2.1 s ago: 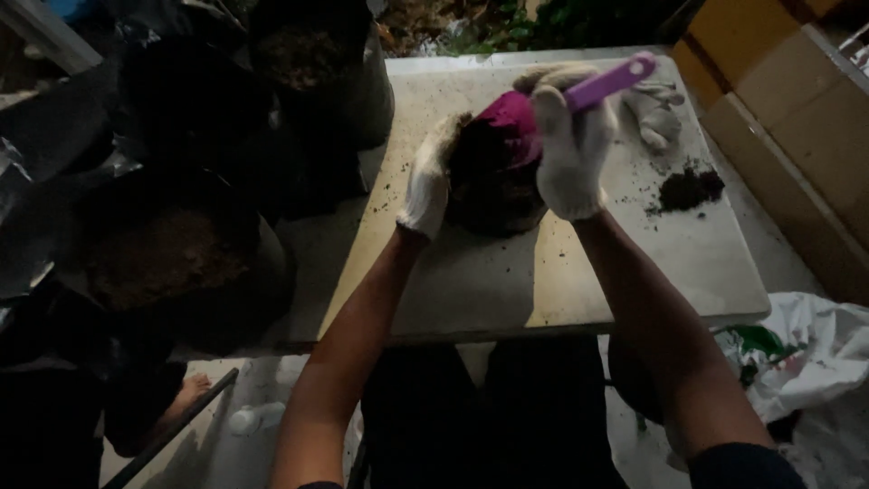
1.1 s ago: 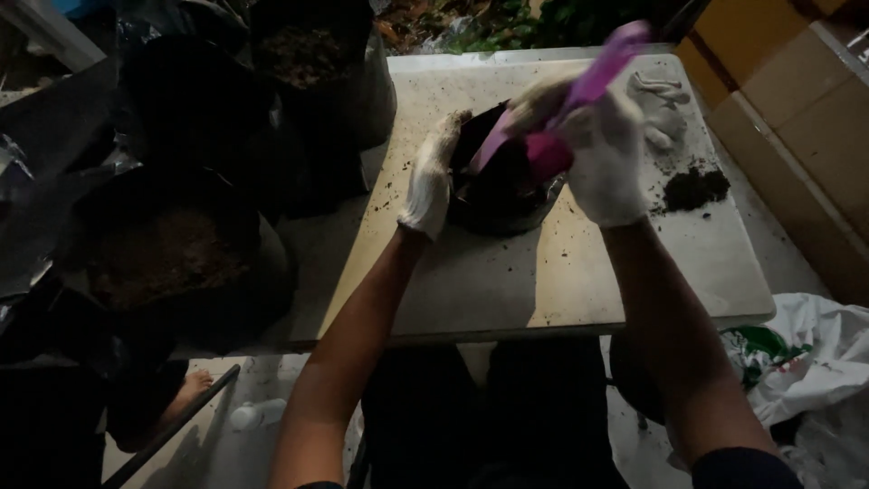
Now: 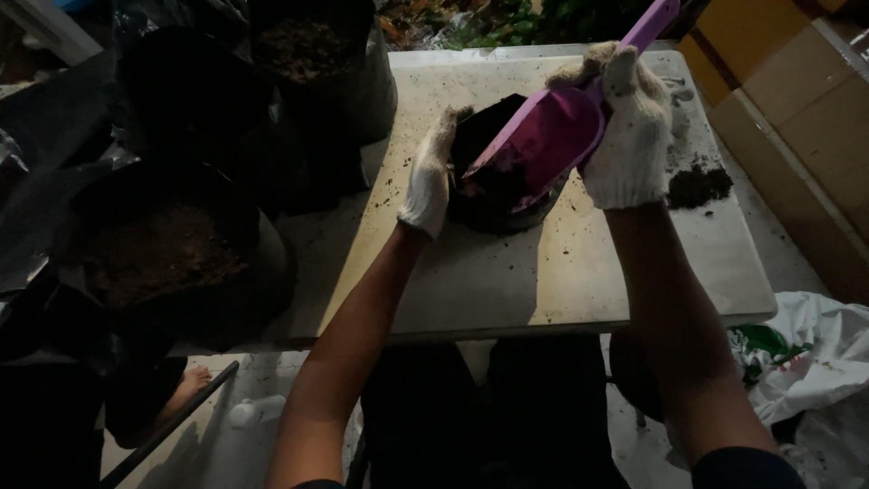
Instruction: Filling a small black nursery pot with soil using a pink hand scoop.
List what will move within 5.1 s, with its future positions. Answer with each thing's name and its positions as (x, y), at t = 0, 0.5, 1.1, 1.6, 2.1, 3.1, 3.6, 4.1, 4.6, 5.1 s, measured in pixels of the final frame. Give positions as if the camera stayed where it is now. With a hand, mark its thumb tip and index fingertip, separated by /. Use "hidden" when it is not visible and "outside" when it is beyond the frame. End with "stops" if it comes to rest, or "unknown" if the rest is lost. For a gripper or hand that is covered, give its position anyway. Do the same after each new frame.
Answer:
pink plastic hand scoop: (570, 117) (591, 110) (609, 103) (566, 127) (599, 118) (598, 111) (530, 154) (566, 120) (582, 117) (603, 111)
right hand: (633, 50)/(575, 70) (663, 43)/(604, 48) (683, 43)/(633, 41) (592, 85)/(573, 76) (664, 51)/(619, 55) (650, 80)/(636, 67) (530, 132)/(533, 121) (592, 89)/(589, 80) (606, 89)/(600, 78) (672, 63)/(639, 57)

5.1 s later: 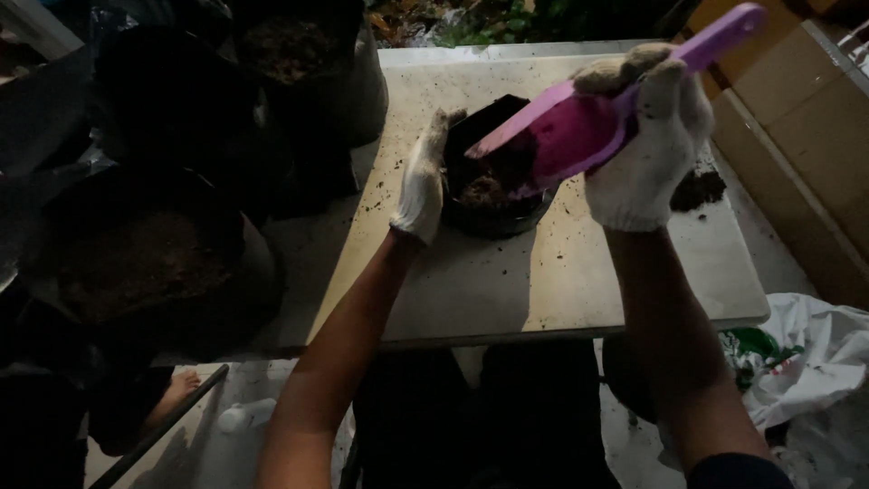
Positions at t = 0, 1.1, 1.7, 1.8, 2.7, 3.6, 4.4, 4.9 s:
pink plastic hand scoop: (597, 120) (546, 153) (548, 158) (550, 155) (581, 144) (565, 131) (548, 94) (561, 84)
left hand: (434, 128)/(451, 106) (421, 115)/(464, 107) (431, 121)/(467, 109) (433, 121)/(468, 109) (445, 131)/(471, 116) (457, 125)/(466, 108) (454, 124)/(464, 109) (449, 120)/(461, 110)
right hand: (669, 71)/(634, 64) (578, 107)/(560, 103) (573, 103)/(567, 133) (579, 106)/(572, 138) (629, 121)/(607, 104) (572, 86)/(576, 93) (564, 103)/(554, 87) (581, 95)/(569, 92)

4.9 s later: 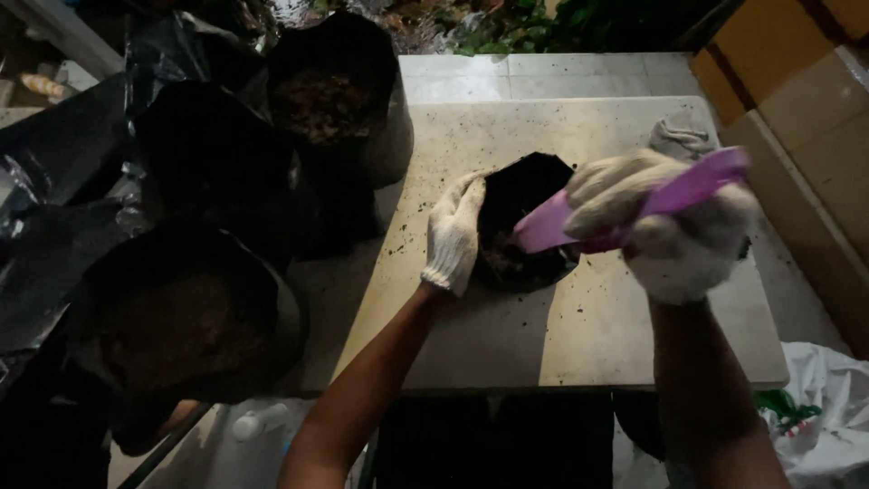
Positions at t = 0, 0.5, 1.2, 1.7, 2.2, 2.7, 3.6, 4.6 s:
pink plastic hand scoop: (608, 217) (607, 228) (567, 245) (603, 214) (607, 198) (602, 208) (558, 208) (591, 187)
right hand: (629, 236)/(616, 223) (590, 225)/(612, 229) (546, 218)/(553, 215) (598, 215)/(601, 184) (614, 193)/(631, 166) (620, 217)/(629, 182) (565, 158)/(579, 184) (622, 135)/(625, 151)

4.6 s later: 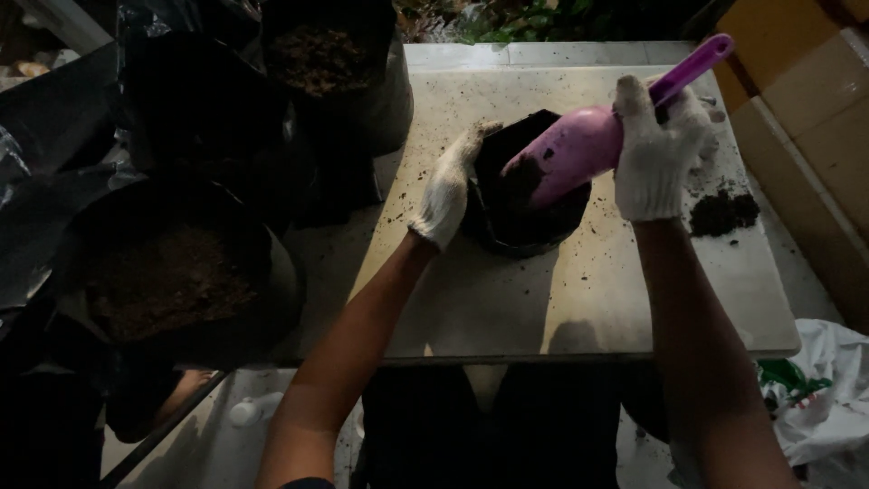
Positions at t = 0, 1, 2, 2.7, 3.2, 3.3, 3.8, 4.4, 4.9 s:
right hand: (628, 76)/(630, 96) (634, 74)/(628, 95) (625, 78)/(619, 106) (634, 80)/(621, 104) (652, 85)/(612, 92) (657, 78)/(614, 95) (607, 121)/(620, 109) (646, 81)/(638, 89) (649, 82)/(652, 96)

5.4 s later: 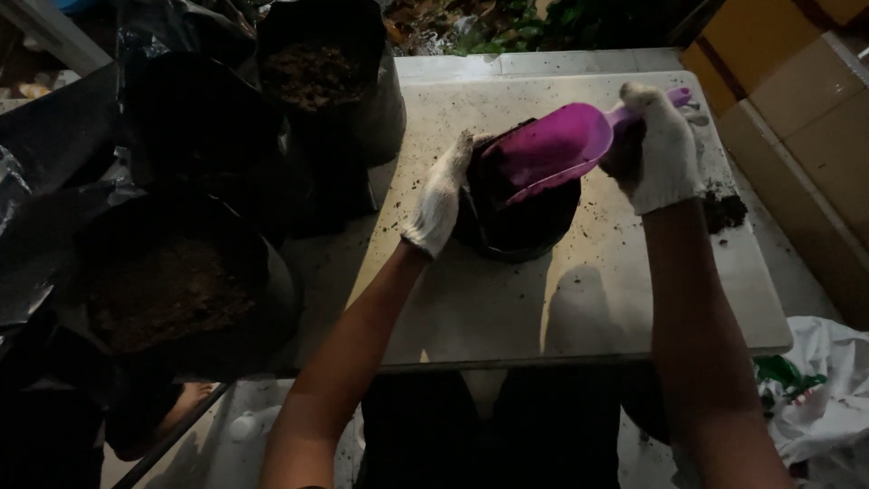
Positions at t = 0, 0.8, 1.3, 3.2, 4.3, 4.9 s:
left hand: (463, 136)/(495, 132) (459, 136)/(499, 133) (460, 135)/(501, 131) (457, 136)/(496, 132) (426, 159)/(470, 135) (458, 136)/(498, 132)
right hand: (628, 93)/(631, 102) (623, 90)/(635, 114) (621, 93)/(635, 112) (606, 103)/(612, 129) (622, 94)/(641, 115) (629, 84)/(635, 112)

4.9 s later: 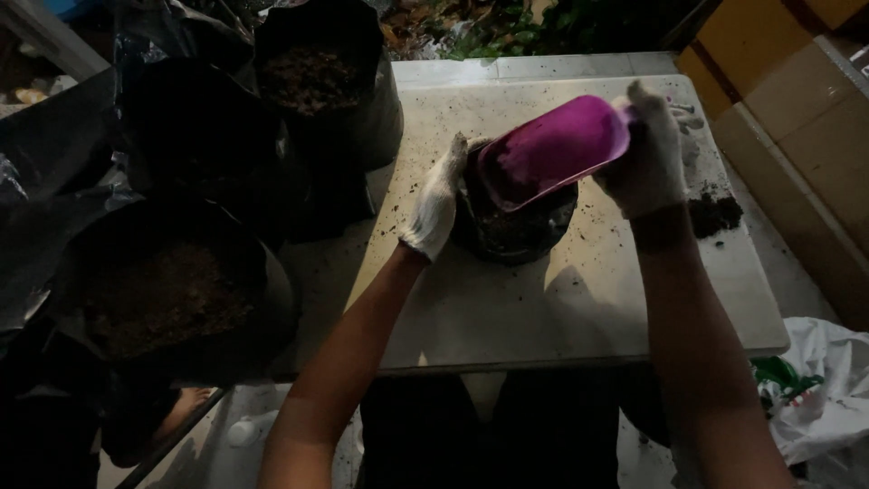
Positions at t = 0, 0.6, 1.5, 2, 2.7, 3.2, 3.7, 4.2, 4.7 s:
pink plastic hand scoop: (578, 136) (575, 136) (561, 145) (566, 140) (570, 138) (579, 139) (567, 144) (567, 140) (577, 149)
left hand: (454, 137)/(494, 134) (456, 137)/(497, 133) (454, 137)/(493, 135) (454, 135)/(495, 132) (452, 135)/(489, 129) (461, 135)/(500, 131) (483, 114)/(510, 126) (482, 131)/(502, 127) (468, 135)/(493, 131)
right hand: (624, 86)/(629, 113) (610, 96)/(621, 118) (599, 102)/(597, 108) (607, 98)/(613, 115) (622, 90)/(621, 99) (628, 85)/(629, 104) (628, 91)/(610, 105) (620, 84)/(609, 105) (622, 91)/(595, 110)

